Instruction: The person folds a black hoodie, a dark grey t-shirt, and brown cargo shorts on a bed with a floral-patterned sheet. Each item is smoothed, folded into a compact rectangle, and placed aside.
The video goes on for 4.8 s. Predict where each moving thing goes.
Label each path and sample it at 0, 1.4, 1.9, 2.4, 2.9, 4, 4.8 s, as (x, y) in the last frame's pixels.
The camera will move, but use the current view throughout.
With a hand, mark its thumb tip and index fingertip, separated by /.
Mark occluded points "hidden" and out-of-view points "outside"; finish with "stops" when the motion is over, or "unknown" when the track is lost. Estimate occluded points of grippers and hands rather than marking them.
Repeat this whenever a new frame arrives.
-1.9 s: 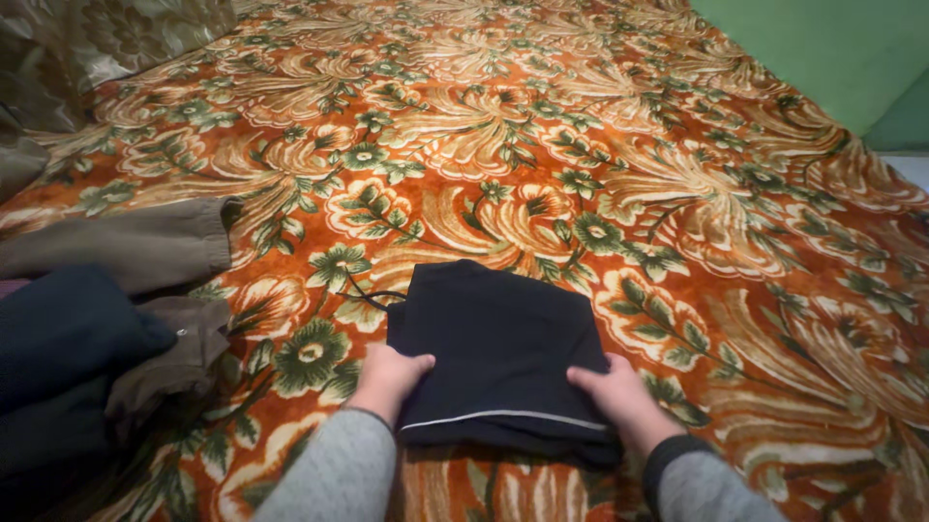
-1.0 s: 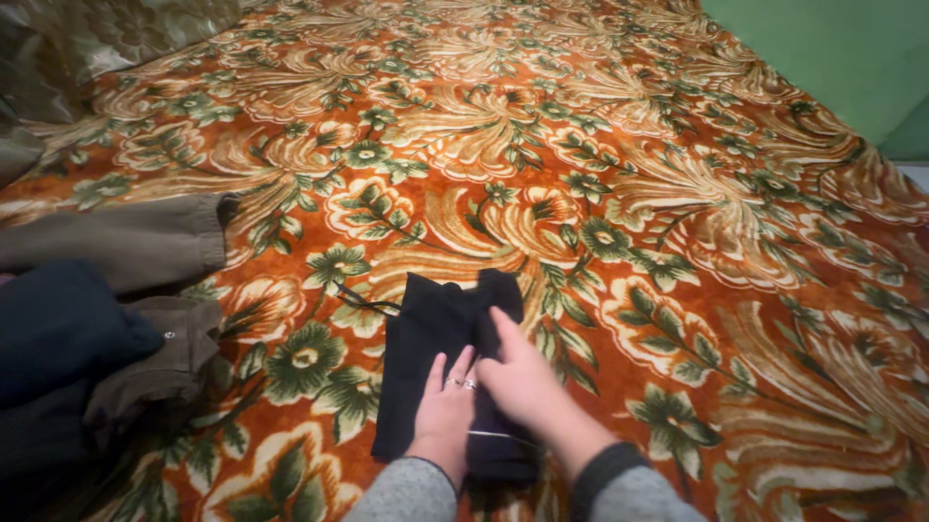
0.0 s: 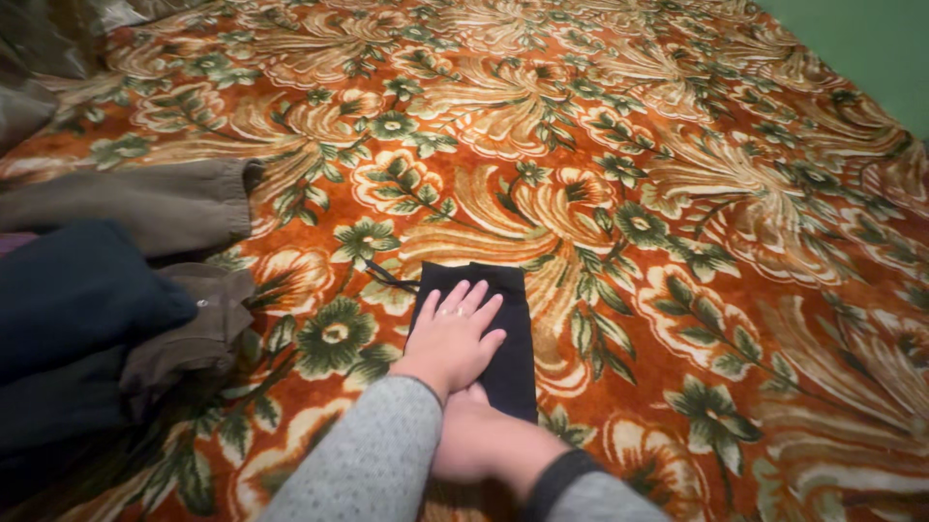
black Nike garment with drawstring: (486, 355) (477, 380) (634, 389) outside outside outside outside
left hand: (500, 332)/(495, 297) (449, 364)/(446, 365) (608, 366)/(583, 350) outside/(917, 388) (921, 474)/(859, 424) (766, 332)/(746, 307) (283, 281)/(231, 228)
right hand: (426, 446)/(416, 424) (509, 382)/(510, 364) (668, 369)/(657, 360) outside outside (875, 340)/(877, 312) (417, 296)/(422, 285)

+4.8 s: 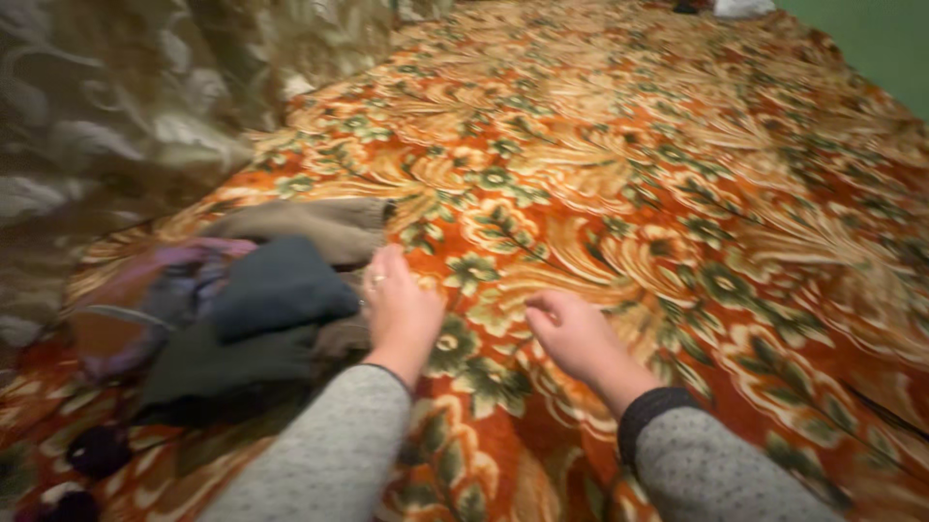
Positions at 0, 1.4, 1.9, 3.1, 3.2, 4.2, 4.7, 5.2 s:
dark grey sweatpants: (283, 287) (652, 305) (585, 381) (730, 216) (700, 283) (662, 351) (709, 363) (767, 413)
left hand: (424, 287)/(395, 244) (630, 321)/(616, 308) (566, 374)/(553, 353) (574, 203)/(569, 198) (545, 279)/(539, 278) (611, 316)/(594, 296) (728, 414)/(741, 369) (614, 375)/(614, 368)
right hand: (527, 309)/(528, 302) (689, 332)/(698, 299) (691, 396)/(722, 375) (906, 264)/(911, 245) (850, 344)/(844, 329) (807, 372)/(822, 361) (745, 360)/(733, 347) outside/(923, 363)

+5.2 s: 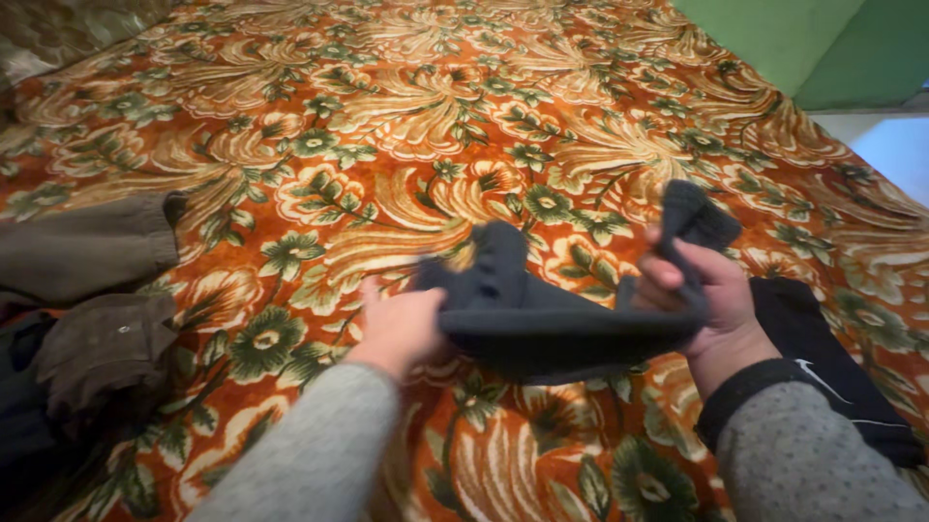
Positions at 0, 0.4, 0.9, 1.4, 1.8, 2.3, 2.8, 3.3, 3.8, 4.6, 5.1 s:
dark grey sweatpants: (559, 319) (530, 315) (543, 325) (502, 348) (479, 374) (468, 224) (421, 333) (427, 333) (427, 333) (435, 333) (470, 349)
left hand: (440, 322)/(441, 314) (357, 282)/(355, 265) (426, 301)/(445, 304) (381, 291)/(395, 281) (359, 392)/(378, 378) (336, 266)/(348, 253) (331, 432)/(347, 409) (476, 357)/(481, 323) (368, 345)/(345, 306) (422, 261)/(429, 253) (402, 289)/(415, 278)
right hand: (681, 240)/(657, 238) (711, 299)/(721, 291) (470, 346)/(461, 314) (612, 375)/(600, 340) (591, 339)/(582, 324) (643, 242)/(633, 224) (682, 378)/(674, 363) (505, 356)/(497, 321) (649, 347)/(676, 311) (457, 258)/(441, 228) (531, 258)/(533, 242)

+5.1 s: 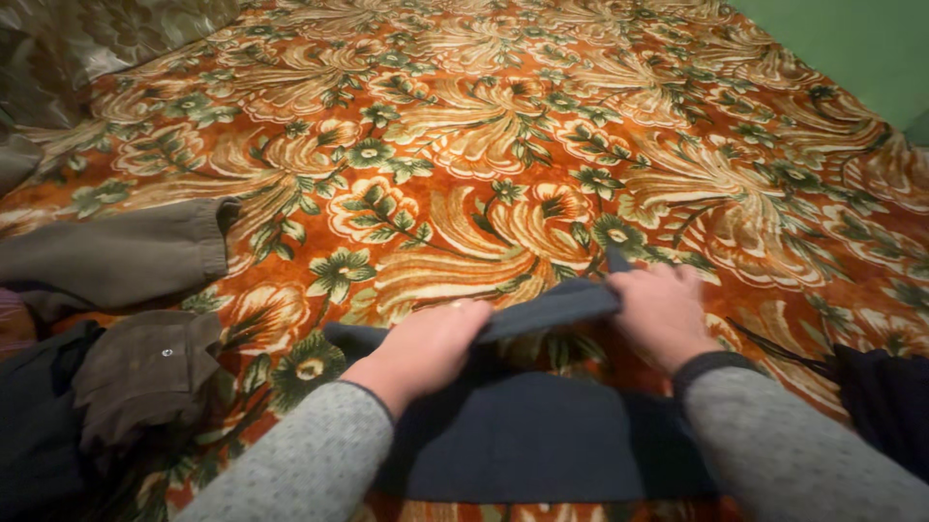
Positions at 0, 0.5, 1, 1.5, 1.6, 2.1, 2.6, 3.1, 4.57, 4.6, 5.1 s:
dark grey sweatpants: (523, 399) (549, 415) (524, 419) (500, 423) (500, 423) (500, 423) (500, 423) (500, 423) (523, 383) (524, 383) (484, 378)
left hand: (465, 338)/(481, 326) (407, 421)/(418, 402) (415, 486)/(428, 452) (563, 461)/(548, 404) (560, 464)/(544, 406) (721, 337)/(690, 304) (527, 355)/(507, 325) (511, 377)/(492, 336) (517, 367)/(497, 323) (534, 375)/(515, 330) (609, 416)/(594, 369)
right hand: (607, 309)/(609, 291) (773, 428)/(766, 386) (813, 486)/(773, 441) (679, 448)/(690, 395) (687, 459)/(710, 404) (642, 362)/(654, 341) (556, 342)/(556, 315) (596, 399)/(599, 358) (725, 367)/(765, 345) (725, 366)/(760, 349) (615, 330)/(630, 302)

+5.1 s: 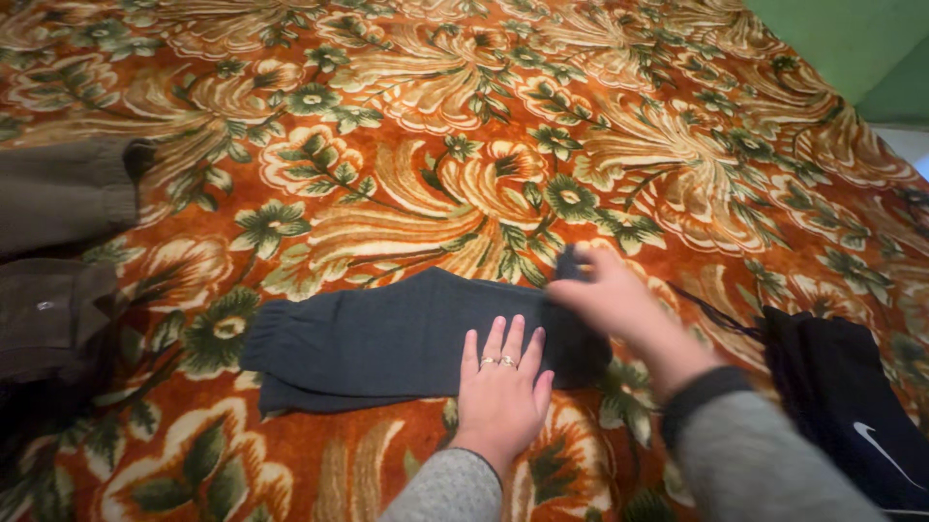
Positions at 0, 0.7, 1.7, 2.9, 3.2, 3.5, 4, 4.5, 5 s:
dark grey sweatpants: (436, 341) (422, 326) (439, 319) (445, 334) (459, 323) (387, 318) (379, 319) (356, 327) (365, 339)
left hand: (547, 375)/(536, 328) (503, 336)/(491, 292) (444, 333)/(449, 312) (442, 350)/(448, 301) (475, 355)/(449, 303) (439, 369)/(433, 323) (361, 454)/(371, 437) (290, 310)/(288, 275) (317, 314)/(274, 278)
right hand: (559, 288)/(577, 260) (550, 300)/(580, 300) (431, 268)/(443, 236) (565, 302)/(598, 292) (531, 279)/(533, 271) (371, 292)/(398, 259) (266, 316)/(305, 296) (316, 302)/(305, 283) (370, 303)/(394, 266)

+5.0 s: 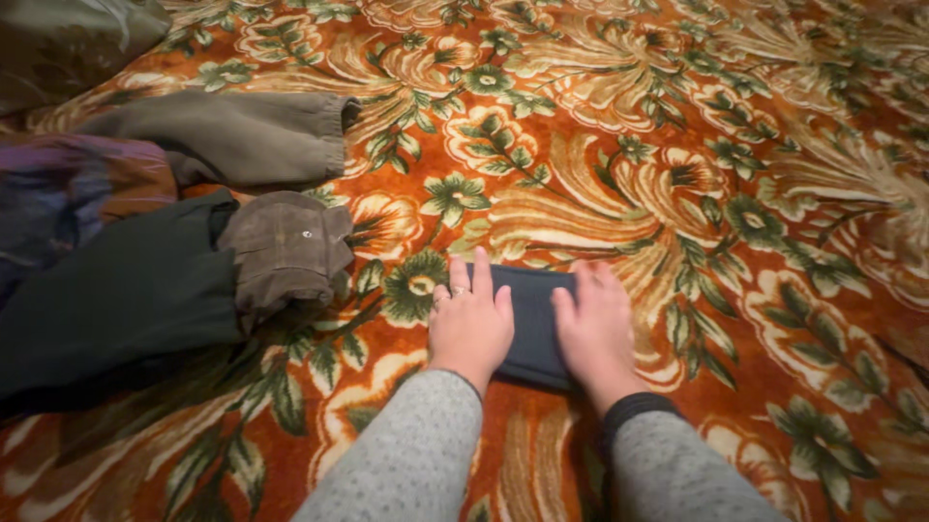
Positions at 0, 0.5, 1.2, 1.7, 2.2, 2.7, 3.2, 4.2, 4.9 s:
dark grey sweatpants: (530, 326) (529, 314) (688, 313) outside outside outside stops
brown cargo pants: (287, 251) (287, 251) (287, 251) (287, 251) (287, 251) (287, 251) (287, 251) (609, 347) (672, 308)
left hand: (510, 292)/(475, 250) (503, 274)/(449, 259) (689, 276)/(682, 284) outside outside outside (354, 265)/(344, 245) (568, 309)/(561, 336) (644, 341)/(616, 289)
right hand: (558, 293)/(584, 262) (563, 298)/(601, 273) (832, 350)/(790, 339) outside outside outside (647, 305)/(659, 275) (768, 349)/(767, 340) (906, 304)/(914, 263)

